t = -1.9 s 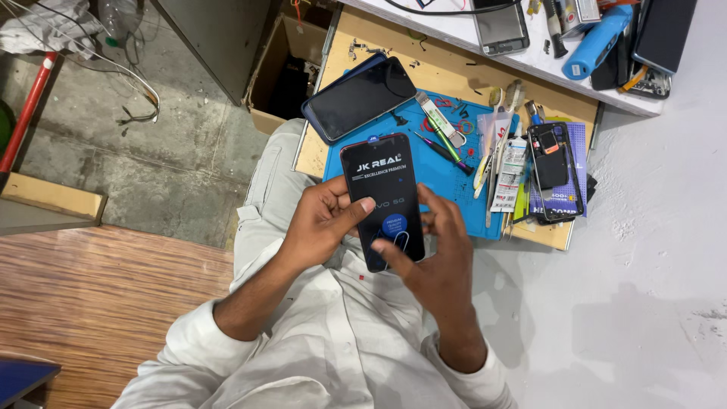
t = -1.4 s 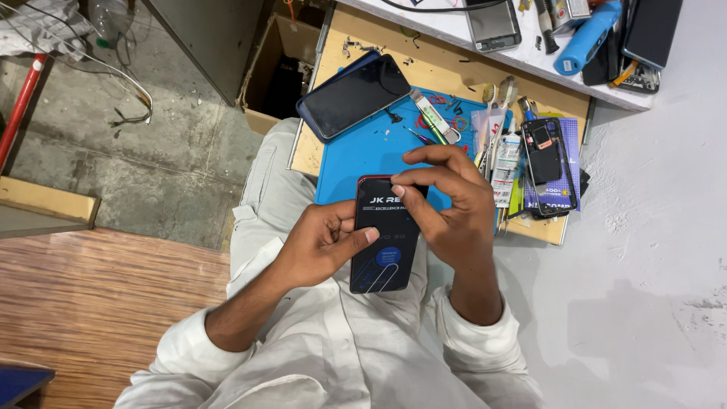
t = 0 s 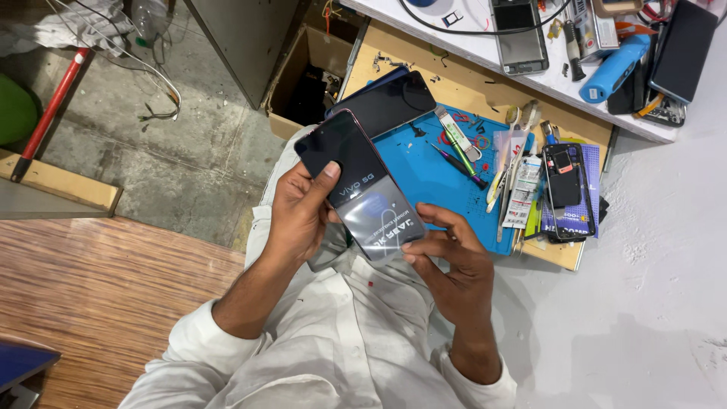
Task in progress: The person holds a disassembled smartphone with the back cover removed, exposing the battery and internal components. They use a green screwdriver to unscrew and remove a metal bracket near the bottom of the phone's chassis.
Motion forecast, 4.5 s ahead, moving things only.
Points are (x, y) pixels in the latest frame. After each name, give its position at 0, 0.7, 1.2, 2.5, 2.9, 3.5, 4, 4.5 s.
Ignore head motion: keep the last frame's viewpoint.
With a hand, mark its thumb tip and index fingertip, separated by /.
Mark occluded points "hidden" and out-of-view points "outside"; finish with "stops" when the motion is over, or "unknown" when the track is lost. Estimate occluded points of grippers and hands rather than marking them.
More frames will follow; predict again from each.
red smartphone with back cover removed: (354, 182) (340, 176) (345, 184) (363, 204) (371, 209) (370, 202) (372, 209) (370, 227)
left hand: (332, 166)/(342, 170) (302, 161)/(318, 153) (306, 166)/(324, 154) (330, 183)/(353, 176) (344, 174)/(386, 138) (321, 135)/(427, 115) (320, 134)/(429, 120) (343, 149)/(445, 140)
right hand: (408, 256)/(408, 247) (420, 281)/(424, 267) (423, 293)/(425, 278) (404, 268)/(420, 228) (389, 250)/(398, 236) (366, 267)/(368, 273) (372, 261)/(373, 268) (367, 284)/(375, 293)

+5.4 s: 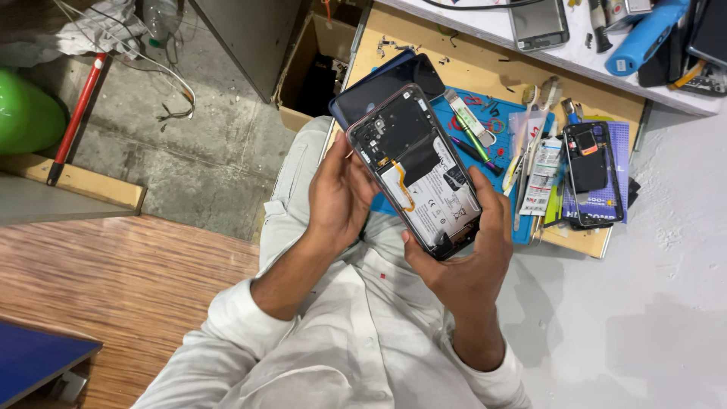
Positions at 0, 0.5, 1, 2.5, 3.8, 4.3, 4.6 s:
red smartphone with back cover removed: (416, 172) (416, 168) (410, 172) (399, 179) (398, 184) stops
left hand: (339, 132)/(375, 120) (384, 202)/(390, 165) (380, 201)/(387, 174) (364, 194)/(378, 184) (352, 181)/(367, 177) (351, 180)/(368, 173) (346, 177)/(367, 175)
right hand: (408, 235)/(475, 170) (408, 224)/(483, 177) (403, 228)/(481, 183) (399, 231)/(466, 184) stops

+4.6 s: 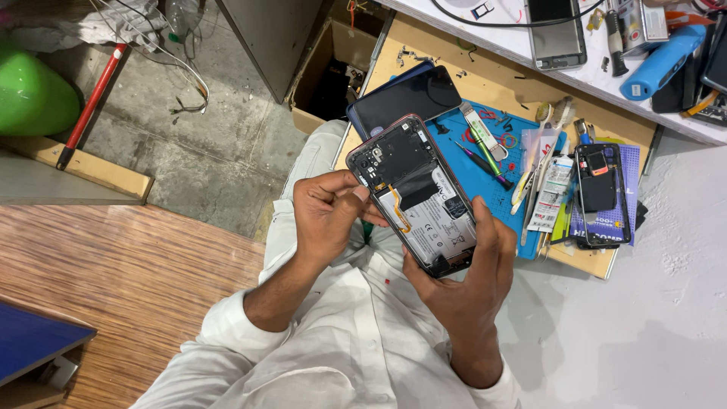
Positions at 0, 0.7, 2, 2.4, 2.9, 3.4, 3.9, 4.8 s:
red smartphone with back cover removed: (415, 195) (416, 215) (425, 212) (427, 222) (425, 225) (428, 205) (413, 206) (414, 190)
left hand: (362, 184)/(382, 183) (360, 199)/(380, 198) (372, 205)/(387, 198) (374, 207)/(385, 205) (376, 209)/(388, 195) (374, 208)/(386, 194) (375, 205)/(384, 191) (366, 177)/(368, 175)
right hand: (411, 247)/(481, 202) (417, 257)/(489, 239) (427, 251)/(501, 227) (433, 256)/(503, 249) (433, 258)/(502, 254) (418, 263)/(483, 197) (413, 274)/(441, 199) (407, 258)/(487, 185)

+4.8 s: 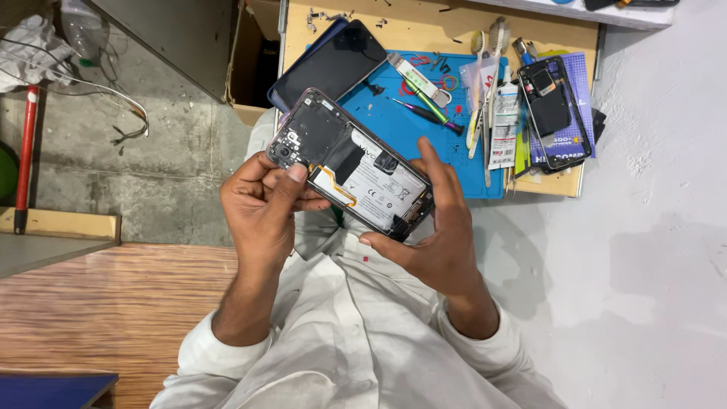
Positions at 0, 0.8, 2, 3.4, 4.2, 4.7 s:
red smartphone with back cover removed: (352, 166) (353, 164) (369, 199) (373, 197) (359, 205) (370, 176)
left hand: (296, 165)/(301, 162) (297, 173)/(303, 165) (305, 191)/(310, 158) (301, 190)/(315, 166) (302, 188)/(322, 163) (316, 188)/(327, 168)
right hand: (365, 239)/(426, 141) (391, 231)/(418, 152) (406, 239)/(444, 207) (410, 244)/(450, 202) (401, 246)/(418, 226) (410, 231)/(413, 163)

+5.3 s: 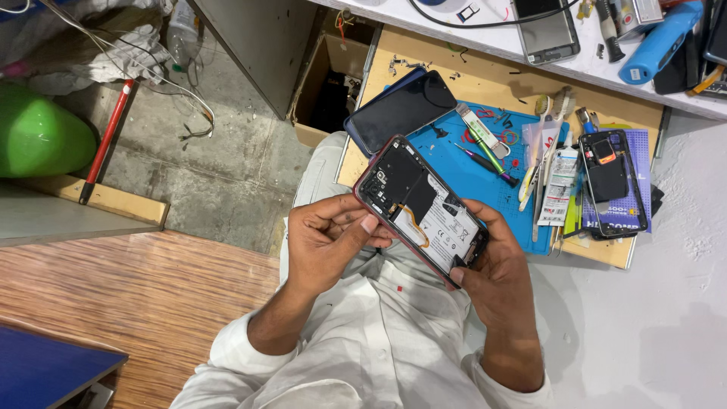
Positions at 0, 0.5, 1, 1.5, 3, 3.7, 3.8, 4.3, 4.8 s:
red smartphone with back cover removed: (421, 210) (424, 209) (425, 210) (425, 213) (406, 230) (395, 224) (395, 225) (427, 256) (431, 260)
left hand: (369, 216)/(382, 202) (367, 216)/(379, 200) (361, 214)/(375, 195) (367, 215)/(377, 202) (423, 255)/(380, 159) (411, 229)/(352, 162) (401, 227)/(357, 168) (387, 283)/(367, 268) (388, 292)/(373, 273)
right hand: (447, 268)/(463, 206) (449, 273)/(471, 207) (446, 278)/(487, 215) (443, 281)/(489, 220) (461, 262)/(402, 253) (466, 238)/(390, 251) (481, 249)/(403, 239) (450, 306)/(478, 209) (459, 297)/(491, 216)

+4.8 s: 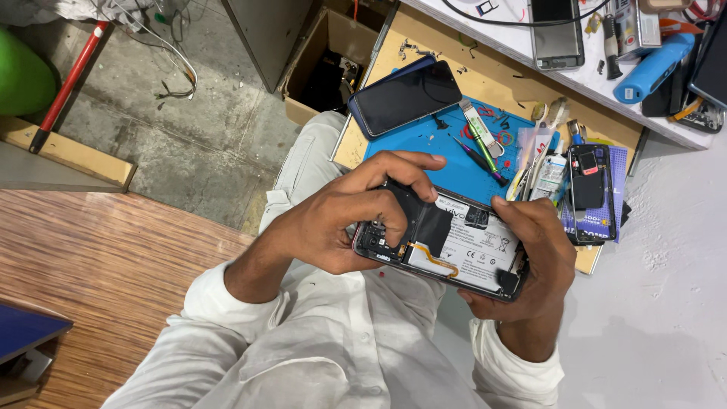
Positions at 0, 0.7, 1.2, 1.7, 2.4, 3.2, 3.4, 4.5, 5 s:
red smartphone with back cover removed: (441, 236) (383, 192) (401, 216) (406, 218) (412, 221) (390, 204) (388, 196) (380, 210) (373, 213)
green screwdriver: (484, 151) (484, 151) (484, 151) (484, 151) (484, 151) (484, 151) (484, 151) (498, 180) (501, 193)
left hand: (395, 264)/(387, 242) (366, 166)/(377, 164) (399, 183)/(402, 175) (412, 198)/(410, 190) (417, 207)/(417, 197) (375, 159)/(382, 163) (374, 151)/(385, 151) (352, 141)/(402, 154) (323, 138)/(415, 150)
right hand: (458, 277)/(504, 200) (437, 230)/(383, 225) (439, 219)/(452, 185) (435, 224)/(444, 176) (438, 221)/(477, 193) (468, 232)/(480, 212) (498, 229)/(507, 222) (510, 192)/(521, 190) (490, 199)/(528, 177)

